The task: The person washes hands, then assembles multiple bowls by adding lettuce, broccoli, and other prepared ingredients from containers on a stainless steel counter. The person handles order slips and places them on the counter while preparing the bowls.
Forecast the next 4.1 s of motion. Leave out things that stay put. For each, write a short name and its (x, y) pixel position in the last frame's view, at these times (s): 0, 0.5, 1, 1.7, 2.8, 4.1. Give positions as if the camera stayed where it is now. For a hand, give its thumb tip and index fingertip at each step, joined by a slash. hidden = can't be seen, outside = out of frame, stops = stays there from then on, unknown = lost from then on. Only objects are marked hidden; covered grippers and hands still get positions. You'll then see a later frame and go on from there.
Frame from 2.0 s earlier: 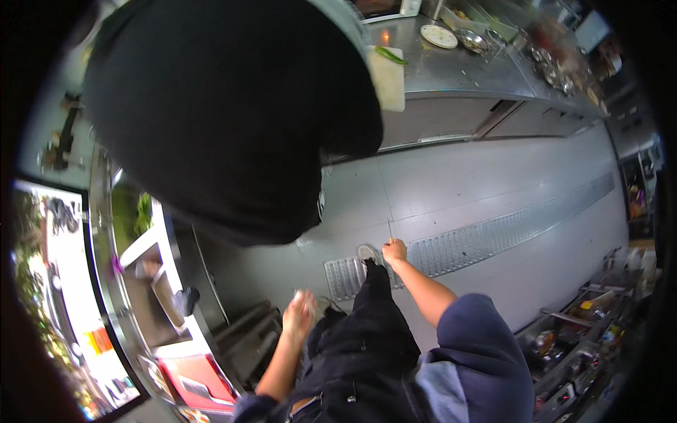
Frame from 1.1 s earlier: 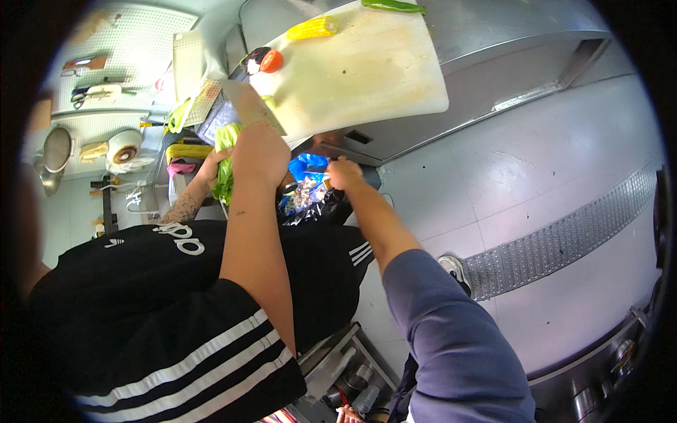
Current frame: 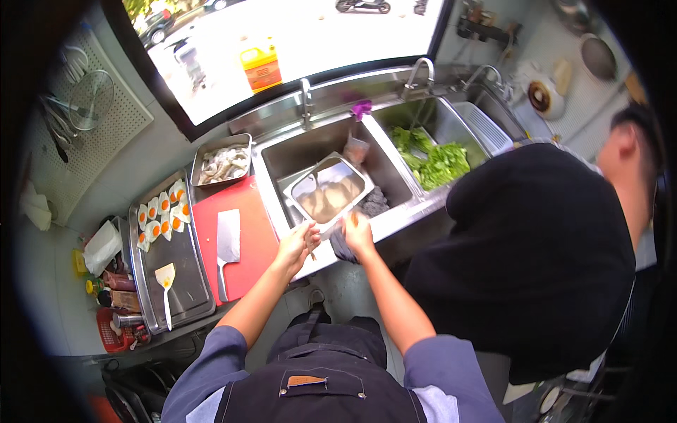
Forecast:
small knife: (353, 217) (323, 114) (313, 126) (326, 138) hidden (271, 163)
raw peeled shrimp: (310, 239) (306, 183) (314, 163) (311, 177) hidden (208, 166)
left hand: (307, 223)/(314, 225) (304, 173)/(310, 182) (311, 153)/(318, 159) (310, 168)/(316, 167) (312, 159)/(310, 162) (212, 167)/(209, 160)
right hand: (344, 213)/(341, 223) (310, 119)/(314, 125) (311, 124)/(309, 129) (316, 146)/(315, 153) (306, 138)/(304, 145) (272, 173)/(278, 175)

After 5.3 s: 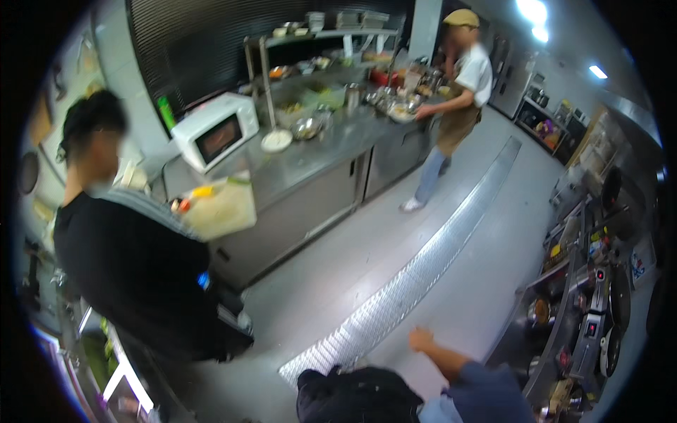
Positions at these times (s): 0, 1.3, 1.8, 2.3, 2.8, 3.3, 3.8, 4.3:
white microwave door: (217, 139) (224, 131) (219, 140) (220, 157) (221, 164) stops
oval bowl of curry with fried egg: hidden (216, 134) (210, 145) (222, 143) (276, 159) (315, 165) (348, 148) (351, 138)
left hand: (266, 407)/(267, 405) (259, 138)/(246, 145) (260, 151)/(249, 166) (275, 177)/(277, 178) (272, 185)/(277, 190) (292, 182)/(290, 184) (330, 165)/(329, 164) (340, 176)/(336, 179)
right hand: (399, 332)/(400, 330) (320, 156)/(318, 159) (217, 148)/(217, 152) (240, 147)/(241, 152) (301, 166)/(300, 167) (335, 172)/(334, 174) (366, 151)/(366, 155) (403, 121)/(398, 118)

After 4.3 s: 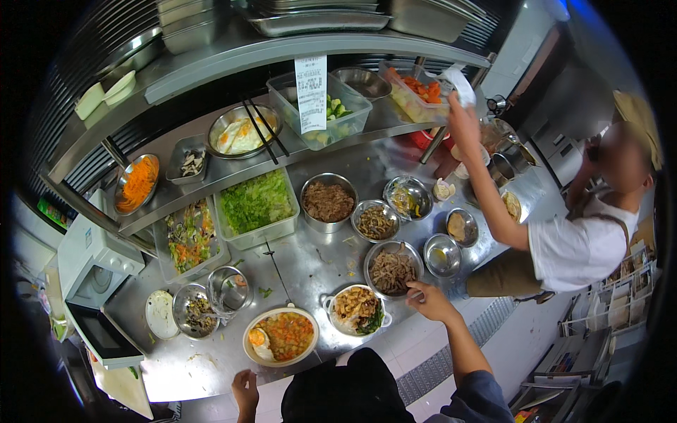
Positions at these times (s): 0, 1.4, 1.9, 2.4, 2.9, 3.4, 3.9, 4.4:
long printed order slip: (459, 85) (502, 247) (480, 226) (519, 214) (523, 202) (530, 203) (543, 200) (552, 204)
printed order slip: hidden hidden hidden hidden (502, 211) (509, 210) (517, 207) (521, 212)
left hand: (253, 374)/(250, 371) (495, 230)/(494, 228) (479, 185)/(485, 188) (499, 230)/(496, 228) (499, 193)/(503, 201) (503, 188)/(511, 201) (512, 184)/(520, 199) (516, 187)/(526, 204)
right hand: (413, 299)/(407, 283) (496, 266)/(489, 264) (470, 249)/(466, 254) (501, 245)/(495, 243) (515, 199)/(508, 200) (523, 199)/(516, 200) (533, 200)/(527, 199) (538, 207)/(531, 205)

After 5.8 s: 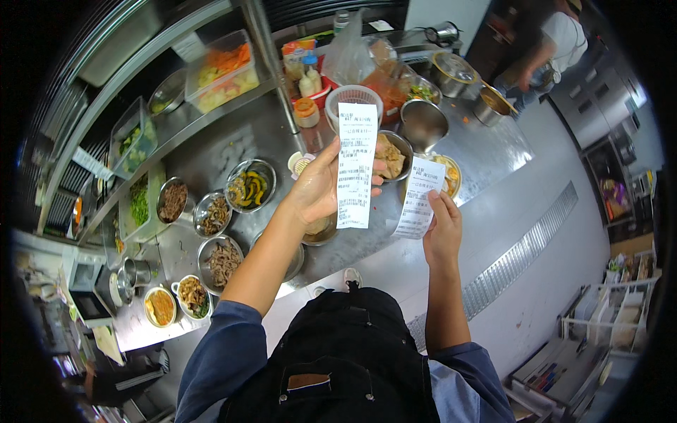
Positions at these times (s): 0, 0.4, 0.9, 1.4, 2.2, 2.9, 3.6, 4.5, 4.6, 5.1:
long printed order slip: (420, 198) (315, 161) (211, 124) (182, 123) (150, 127) (165, 136) (155, 126) (151, 113) stops
printed order slip: (355, 165) (251, 193) (179, 201) (171, 182) (135, 184) (157, 188) (148, 179) (149, 157) (148, 155) (140, 147)
left hand: (336, 136)/(378, 146) (224, 174)/(267, 163) (164, 194)/(191, 177) (158, 176)/(183, 162) (125, 192)/(143, 168) (145, 184)/(167, 167) (139, 170)/(159, 156) (140, 151)/(161, 137) (140, 150)/(161, 137) (131, 144)/(154, 128)
right hand: (433, 195)/(424, 188) (340, 153)/(332, 148) (235, 110)/(230, 108) (202, 104)/(199, 106) (156, 104)/(155, 107) (169, 103)/(169, 105) (156, 96)/(155, 100) (153, 86)/(153, 90) (154, 85)/(153, 89) (152, 74)/(151, 77)

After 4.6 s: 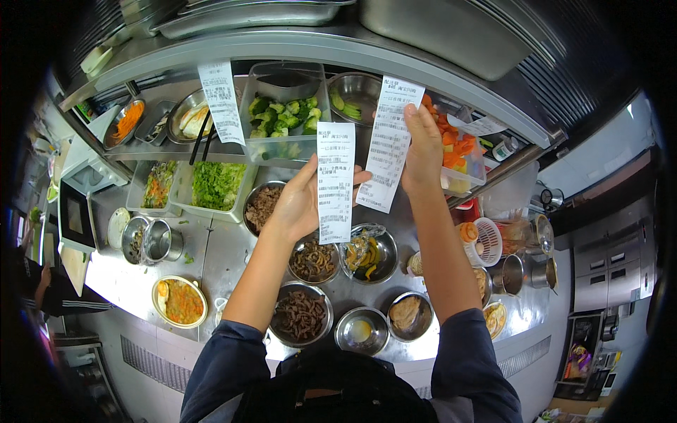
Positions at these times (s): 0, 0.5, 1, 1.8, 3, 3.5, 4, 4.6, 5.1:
long printed order slip: (390, 144) (396, 142) (398, 135) (398, 133) (399, 134) (397, 114) (397, 114) hidden hidden
printed order slip: (335, 182) (340, 168) (339, 165) (333, 129) (345, 120) (341, 114) (341, 114) hidden hidden
left hand: (314, 154)/(357, 166) (315, 140)/(362, 152) (315, 135)/(362, 148) (305, 103)/(354, 112) (316, 79)/(367, 95) (271, 119)/(300, 108) (376, 360)/(379, 364) (435, 393)/(426, 401) (460, 365)/(456, 357)
right hand: (410, 108)/(394, 103) (422, 96)/(409, 91) (415, 109)/(398, 99) (388, 169)/(374, 169) (392, 163)/(379, 167) (406, 178)/(406, 167) (405, 366)/(408, 361) outside outside

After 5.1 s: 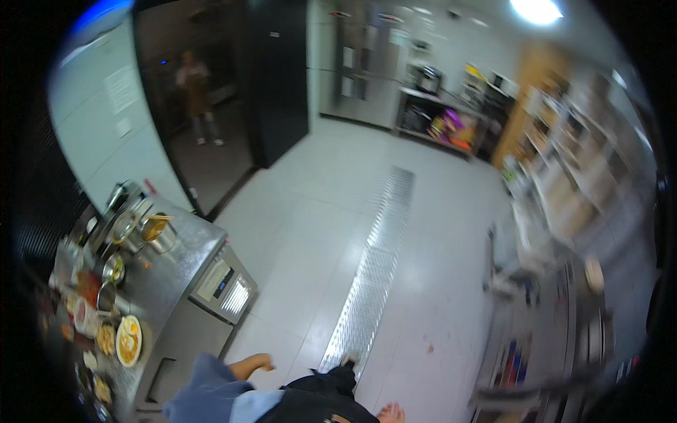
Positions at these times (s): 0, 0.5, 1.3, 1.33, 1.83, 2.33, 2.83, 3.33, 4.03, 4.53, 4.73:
empty beige paper bowl: hidden hidden (609, 169) (609, 169) (609, 166) (614, 170) (591, 157) (532, 240) (367, 317) (285, 405) outside
empty beige paper bowl: hidden hidden hidden hidden (608, 170) (612, 173) (586, 159) (542, 256) (472, 391) outside outside
left hand: (279, 369)/(268, 367) (474, 257)/(469, 259) (595, 173)/(598, 169) (595, 175)/(599, 170) (597, 171)/(601, 166) (606, 181)/(608, 171) (579, 159)/(579, 149) (549, 237)/(544, 253) (454, 383)/(448, 383) outside outside
right hand: (394, 407)/(392, 401) (491, 326)/(487, 317) (609, 172)/(610, 172) (610, 173)/(611, 173) (612, 170)/(613, 170) (619, 174)/(619, 170) (591, 167)/(594, 163) (528, 245)/(522, 251) (380, 325)/(385, 329) (272, 399)/(265, 395) outside

